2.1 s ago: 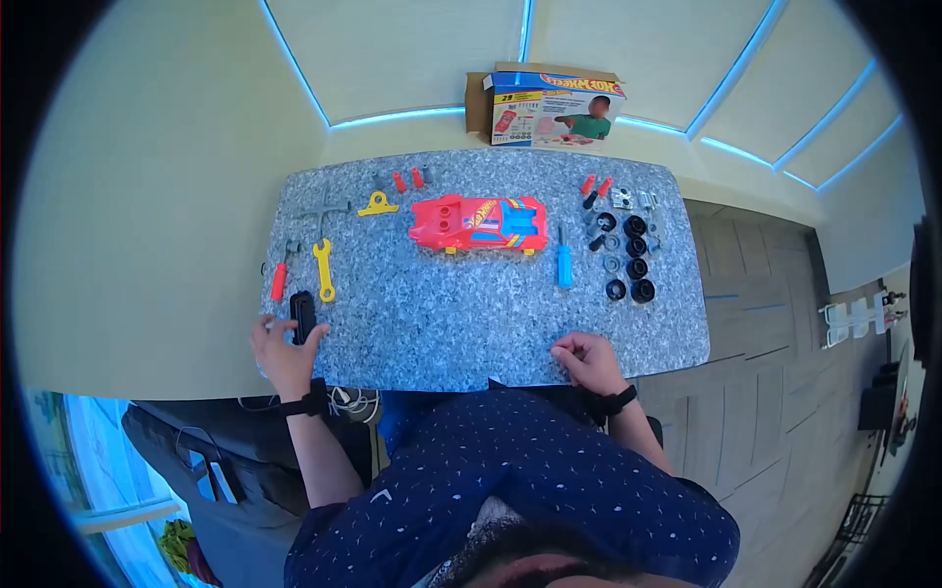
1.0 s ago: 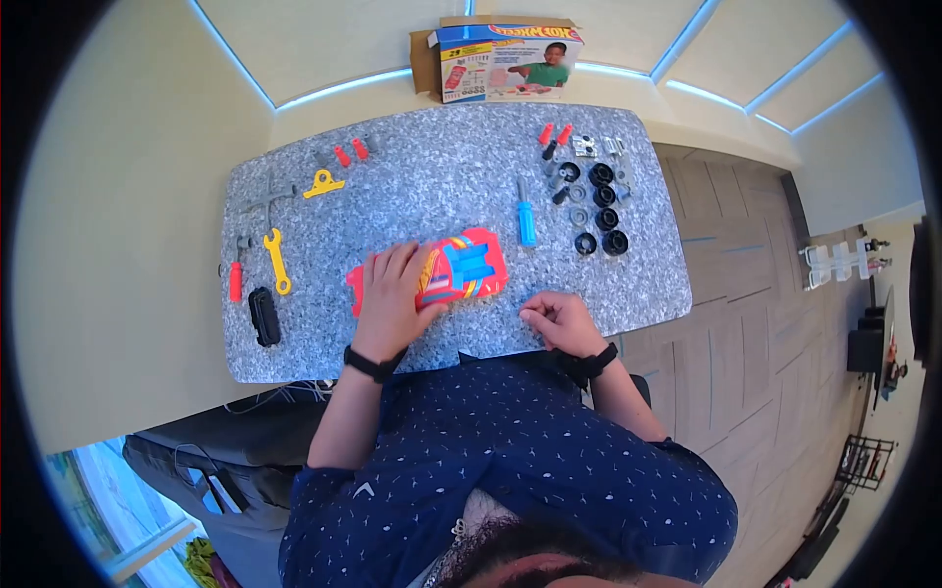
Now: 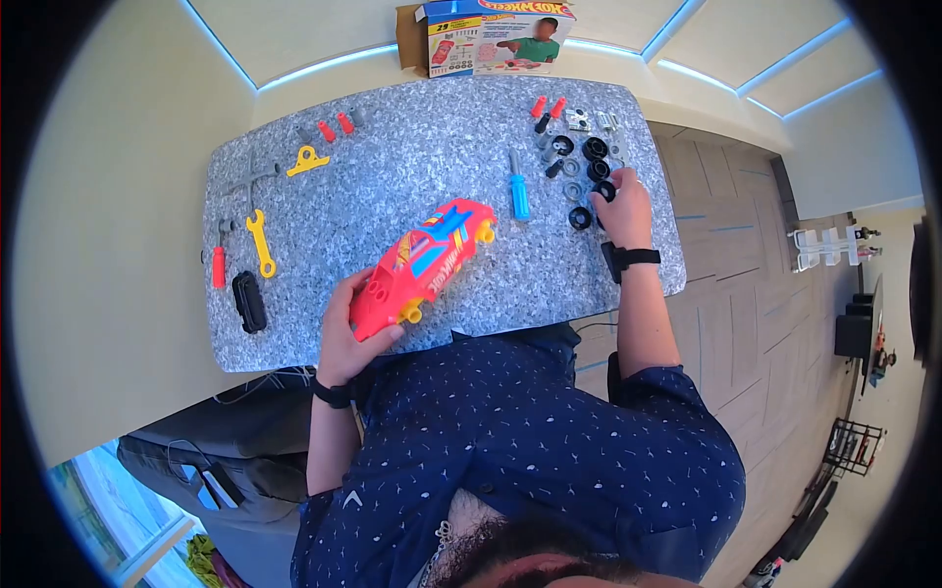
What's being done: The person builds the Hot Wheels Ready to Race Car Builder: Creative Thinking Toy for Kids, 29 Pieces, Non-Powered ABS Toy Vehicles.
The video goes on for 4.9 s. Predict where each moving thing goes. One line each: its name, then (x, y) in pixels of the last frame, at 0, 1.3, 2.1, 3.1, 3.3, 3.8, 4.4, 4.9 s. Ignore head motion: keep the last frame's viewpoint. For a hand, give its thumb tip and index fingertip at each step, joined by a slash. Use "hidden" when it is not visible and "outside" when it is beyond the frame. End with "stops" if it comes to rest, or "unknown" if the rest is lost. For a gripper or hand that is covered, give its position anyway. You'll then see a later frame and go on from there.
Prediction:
red toy car body: (422, 268) (432, 256) (433, 255) (434, 256) (437, 252) (434, 254) (422, 258) (419, 261)
black toy wheel: (603, 191) (489, 213) stops
black toy wheel: (610, 217) (610, 217) (582, 203) (420, 295) (419, 295) (423, 298) stops
black wheel rim ring: (580, 218) (580, 218) (580, 218) (580, 218) (580, 218) (574, 218) (429, 290) (421, 299)
left hand: (399, 330)/(372, 271) (392, 307)/(392, 274) (391, 302)/(393, 273) (396, 301)/(393, 272) (399, 301)/(396, 272) (415, 326)/(397, 275) (420, 325)/(398, 275) (432, 329)/(400, 277)
right hand: (593, 194)/(614, 174) (520, 221)/(532, 177) (580, 219)/(579, 183) (557, 232)/(571, 197) (578, 234)/(586, 200) (578, 220)/(570, 205) (432, 289)/(420, 276) (430, 291)/(416, 279)

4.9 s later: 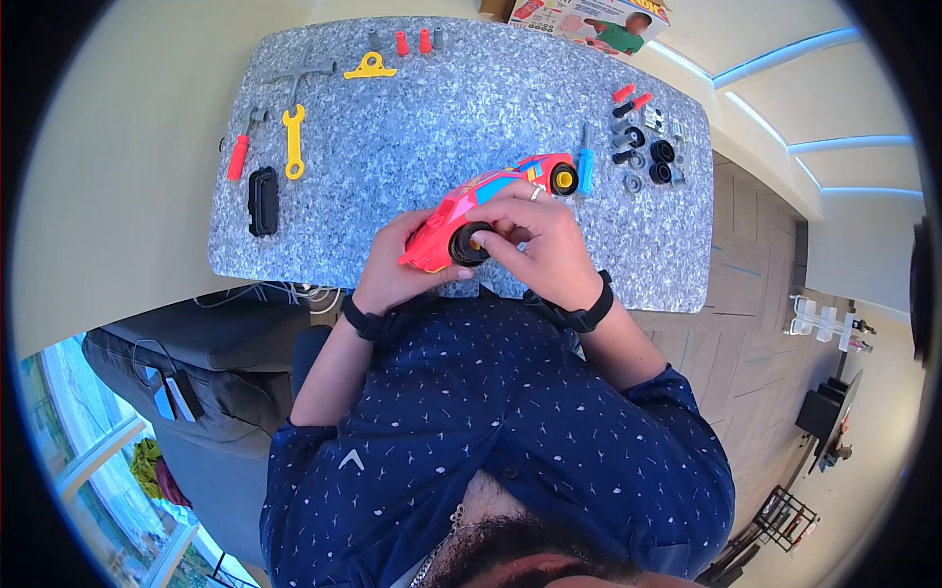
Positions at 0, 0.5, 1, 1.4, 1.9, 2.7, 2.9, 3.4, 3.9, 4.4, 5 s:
blue toy screwdriver: (586, 165) (586, 165) (586, 165) (586, 165) (586, 165) (587, 162) (598, 159) (531, 255) hidden hidden (487, 259)
black toy screw: (623, 157) (623, 157) (623, 157) (620, 158) (519, 241) (466, 244) (467, 244) (468, 243) (468, 247) hidden hidden
right hand: (486, 238)/(476, 222) (474, 260)/(461, 231) (565, 193)/(573, 164) (614, 176)/(620, 153) (527, 249)/(506, 231) (575, 176)/(603, 155) (597, 167)/(607, 154) (559, 277)/(545, 251) (511, 294)/(510, 264) (506, 279)/(505, 252) (506, 272)/(510, 249)

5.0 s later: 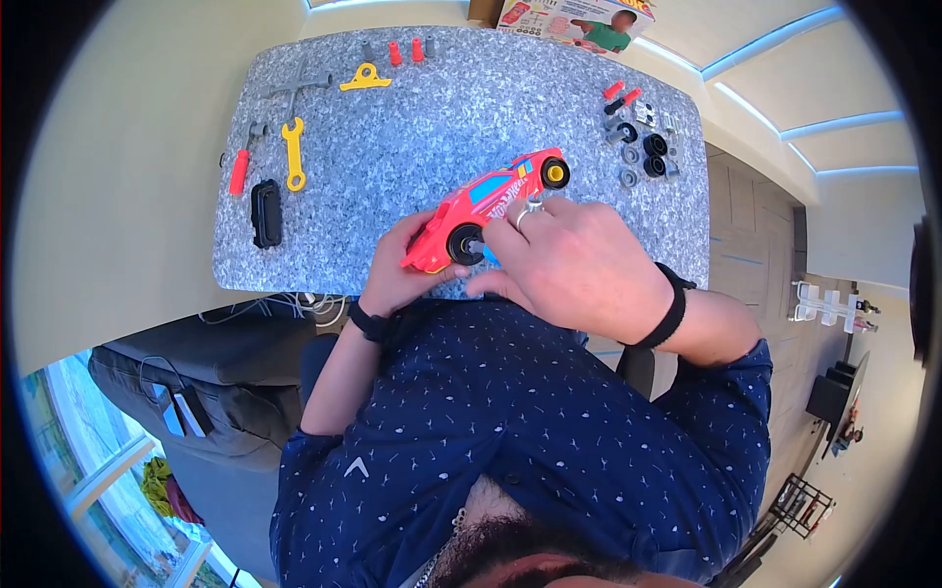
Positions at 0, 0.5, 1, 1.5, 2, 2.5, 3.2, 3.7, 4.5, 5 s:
blue toy screwdriver: (490, 254) (497, 252) (500, 258) (501, 270) (497, 258) (500, 271) hidden hidden (652, 170) (663, 170)
right hand: (509, 267)/(512, 244) (510, 253)/(515, 232) (509, 276)/(516, 231) (502, 285)/(492, 233) (499, 275)/(508, 227) (497, 283)/(503, 240) (508, 268)/(506, 253) (511, 280)/(525, 267) (641, 168)/(645, 150) (646, 169)/(651, 157)

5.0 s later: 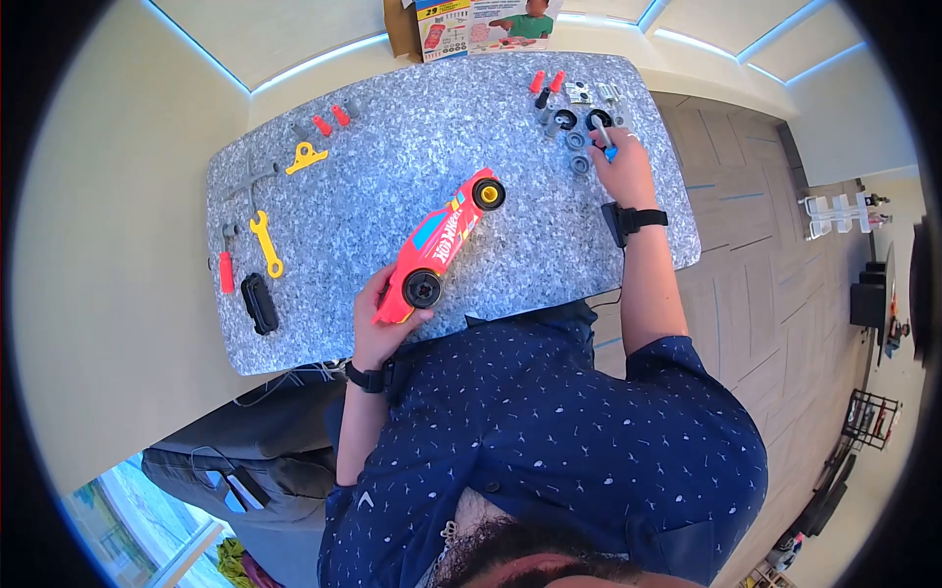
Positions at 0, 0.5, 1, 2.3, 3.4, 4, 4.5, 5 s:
red toy car body: (439, 243) (439, 244) (437, 244) (433, 240) (396, 268) (396, 268) (417, 259) (414, 263)
blue toy screwdriver: (608, 146) (591, 159) (591, 160) (535, 196) (540, 227) (517, 236) (502, 243) (577, 187)
black toy wheel: (489, 194) (489, 195) (487, 194) (478, 222) (478, 245) (481, 249) (474, 242) (484, 246)
black toy wheel: (421, 288) (421, 289) (420, 289) (387, 278) (377, 297) (378, 298) (385, 295) (386, 298)
black wheel rim ring: (422, 290) (422, 289) (420, 289) (387, 279) (377, 298) (378, 300) (384, 296) (386, 300)
black toy screw: (422, 291) (422, 292) (421, 292) (387, 282) (376, 301) (376, 303) (383, 299) (385, 303)
gray wheel rim ring: (580, 165) (580, 165) (580, 163) (503, 201) (492, 245) stops
left hand: (432, 314)/(404, 267) (432, 315)/(404, 267) (431, 314)/(403, 268) (432, 292)/(395, 211) (496, 259)/(480, 220) (487, 262)/(483, 218) (479, 258)/(480, 221) (491, 263)/(483, 220)
right hand: (590, 150)/(593, 136) (573, 175)/(581, 157) (578, 172)/(581, 153) (502, 198)/(498, 188) (494, 243)/(498, 232) (489, 246)/(493, 230) (484, 262)/(495, 231) (550, 192)/(555, 167)

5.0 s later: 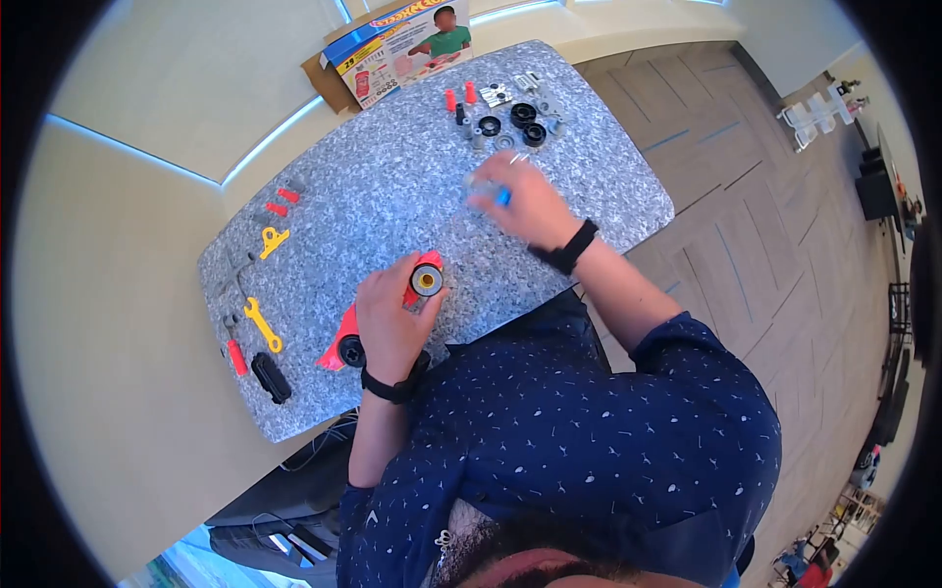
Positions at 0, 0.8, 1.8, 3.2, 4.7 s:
red toy car body: (368, 313) (357, 314) (355, 317) (351, 316) (351, 283)
blue toy screwdriver: (499, 194) (462, 228) (452, 266) hidden (541, 120)
black toy wheel: (352, 350) (344, 347) (342, 348) (339, 342) (329, 332)
gray toy screw: (477, 141) (445, 236) (425, 275) hidden hidden
left hand: (439, 293)/(416, 257) (434, 287)/(412, 252) (450, 290)/(401, 247) (414, 277)/(410, 270) (354, 307)/(331, 270)
right hand: (474, 208)/(472, 182) (431, 253)/(427, 231) (448, 277)/(432, 262) (395, 274)/(378, 248) (520, 138)/(545, 116)

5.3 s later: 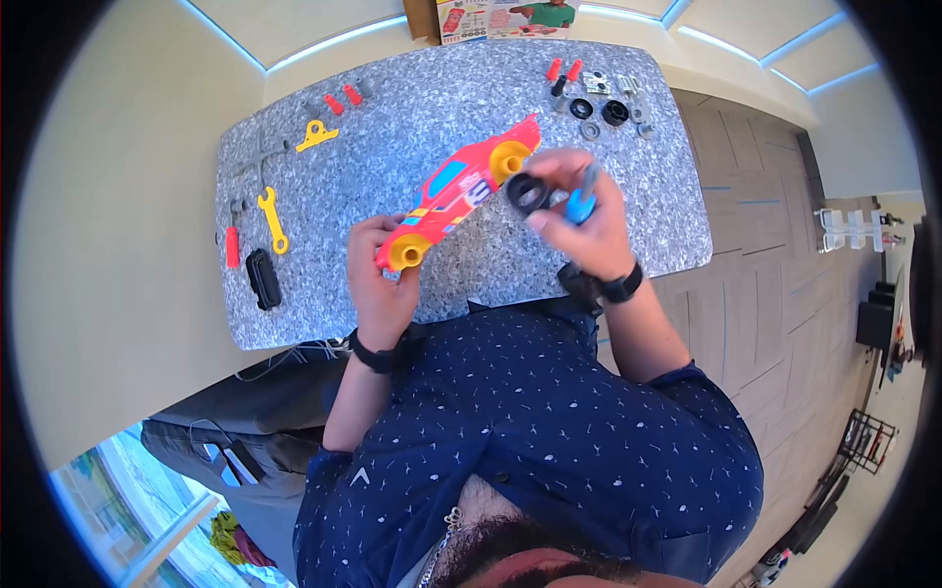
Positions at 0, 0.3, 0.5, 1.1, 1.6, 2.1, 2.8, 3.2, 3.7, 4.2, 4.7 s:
red toy car body: (456, 193) (467, 186) (469, 186) (458, 200) (453, 205) (458, 196) (451, 199) (447, 202) (432, 209) (417, 220) (415, 220)
blue toy screwdriver: (581, 201) (496, 266) (480, 271) (605, 130) (613, 130) (466, 241) (457, 256) (613, 127) (618, 116) (521, 199) (595, 123)
black toy wheel: hidden hidden hidden (490, 202) hidden hidden hidden hidden (469, 210) (456, 225) hidden
black toy wheel: (527, 193) (439, 260) (433, 254) (415, 253) (418, 253) (426, 261) (419, 255) (415, 253) (384, 257) (358, 262) (354, 264)
black toy wheel: (615, 113) (615, 113) (615, 113) (615, 113) (615, 113) (615, 113) (615, 113) (615, 113) (607, 124) (472, 200) (463, 207)
gray wheel rim ring: (589, 131) (589, 131) (589, 131) (589, 131) (589, 134) (423, 265) (417, 257) (414, 253) (384, 259) (358, 264) (354, 264)
left hand: (421, 249)/(398, 238) (426, 254)/(410, 240) (425, 256)/(413, 241) (444, 264)/(398, 241) (444, 267)/(398, 244) (452, 275)/(407, 247) (441, 269)/(403, 242) (433, 272)/(399, 244) (422, 263)/(372, 245) (400, 255)/(353, 246) (394, 258)/(349, 248)
right hand: (531, 223)/(532, 174) (454, 283)/(439, 236) (448, 279)/(435, 235) (582, 138)/(601, 120) (588, 131)/(591, 122) (435, 261)/(435, 242) (432, 273)/(426, 240) (590, 125)/(602, 108) (607, 130)/(614, 102) (479, 227)/(487, 187) (566, 132)/(582, 106)

